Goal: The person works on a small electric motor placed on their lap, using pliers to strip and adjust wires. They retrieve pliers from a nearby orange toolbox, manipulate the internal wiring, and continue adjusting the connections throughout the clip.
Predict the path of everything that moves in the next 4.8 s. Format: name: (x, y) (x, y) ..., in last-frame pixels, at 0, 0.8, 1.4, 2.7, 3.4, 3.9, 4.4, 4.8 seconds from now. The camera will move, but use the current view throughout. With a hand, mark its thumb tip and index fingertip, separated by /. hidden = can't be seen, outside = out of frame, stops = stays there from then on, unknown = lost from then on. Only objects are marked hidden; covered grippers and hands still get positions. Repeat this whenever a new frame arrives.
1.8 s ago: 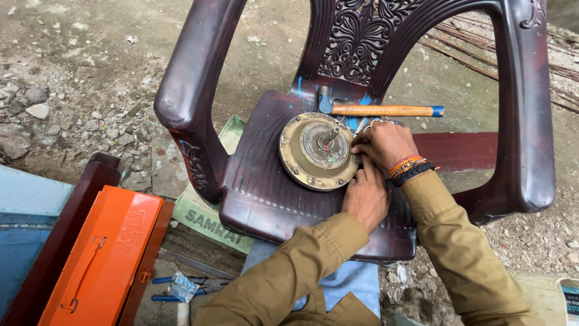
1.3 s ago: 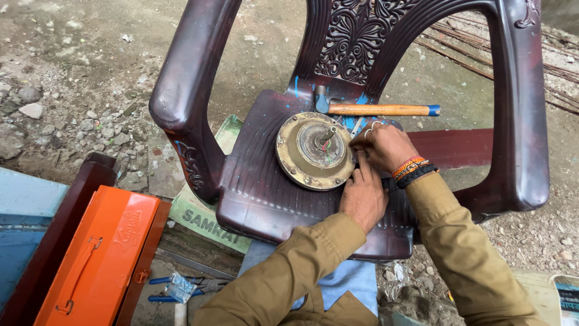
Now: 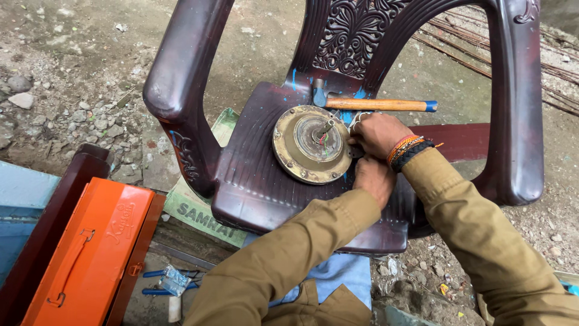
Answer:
left hand: (379, 179)/(379, 177) (379, 172)/(374, 169) (382, 168)/(379, 162) (382, 172)/(379, 169) (378, 174)/(377, 173) (379, 175)/(377, 178) (378, 173)/(376, 175) (376, 171)/(374, 168)
right hand: (352, 141)/(359, 137) (357, 142)/(354, 135) (361, 134)/(364, 132) (354, 139)/(350, 133) (357, 138)/(350, 134) (354, 139)/(359, 135) (344, 133)/(362, 138) (348, 135)/(356, 125)

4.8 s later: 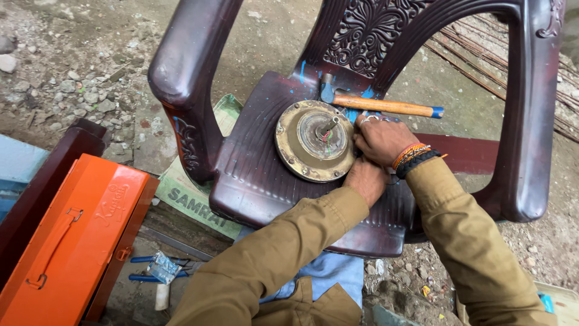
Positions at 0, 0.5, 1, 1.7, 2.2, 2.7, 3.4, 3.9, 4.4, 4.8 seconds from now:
maroon fan blade: (454, 154) (455, 154) (455, 154) (453, 155) (454, 158) (453, 163) stops
left hand: (378, 176)/(376, 172) (380, 177)/(377, 175) (378, 179)/(375, 177) (378, 178)/(375, 175) (377, 178)/(375, 173) (377, 178)/(374, 176) (378, 174)/(382, 148) (365, 193)/(373, 173) (317, 108)/(314, 99) (320, 107)/(318, 102)
right hand: (357, 136)/(365, 127) (356, 138)/(366, 138) (355, 137)/(364, 132) (354, 135)/(368, 137) (356, 139)/(368, 138) (357, 140)/(365, 135) (395, 106)/(398, 113) (370, 122)/(374, 120) (332, 118)/(332, 113) (338, 116)/(334, 113)

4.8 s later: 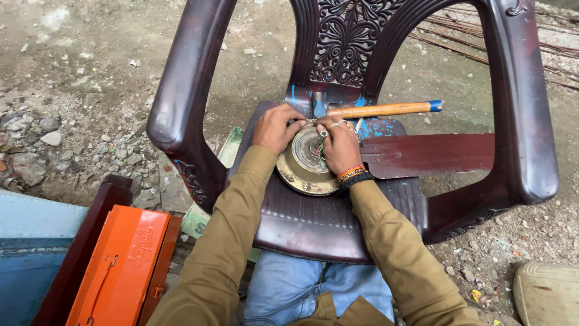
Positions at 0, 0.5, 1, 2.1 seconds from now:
left hand: (303, 123)/(301, 119) (304, 122)/(297, 115) (302, 123)/(305, 117) (316, 112)/(315, 107)

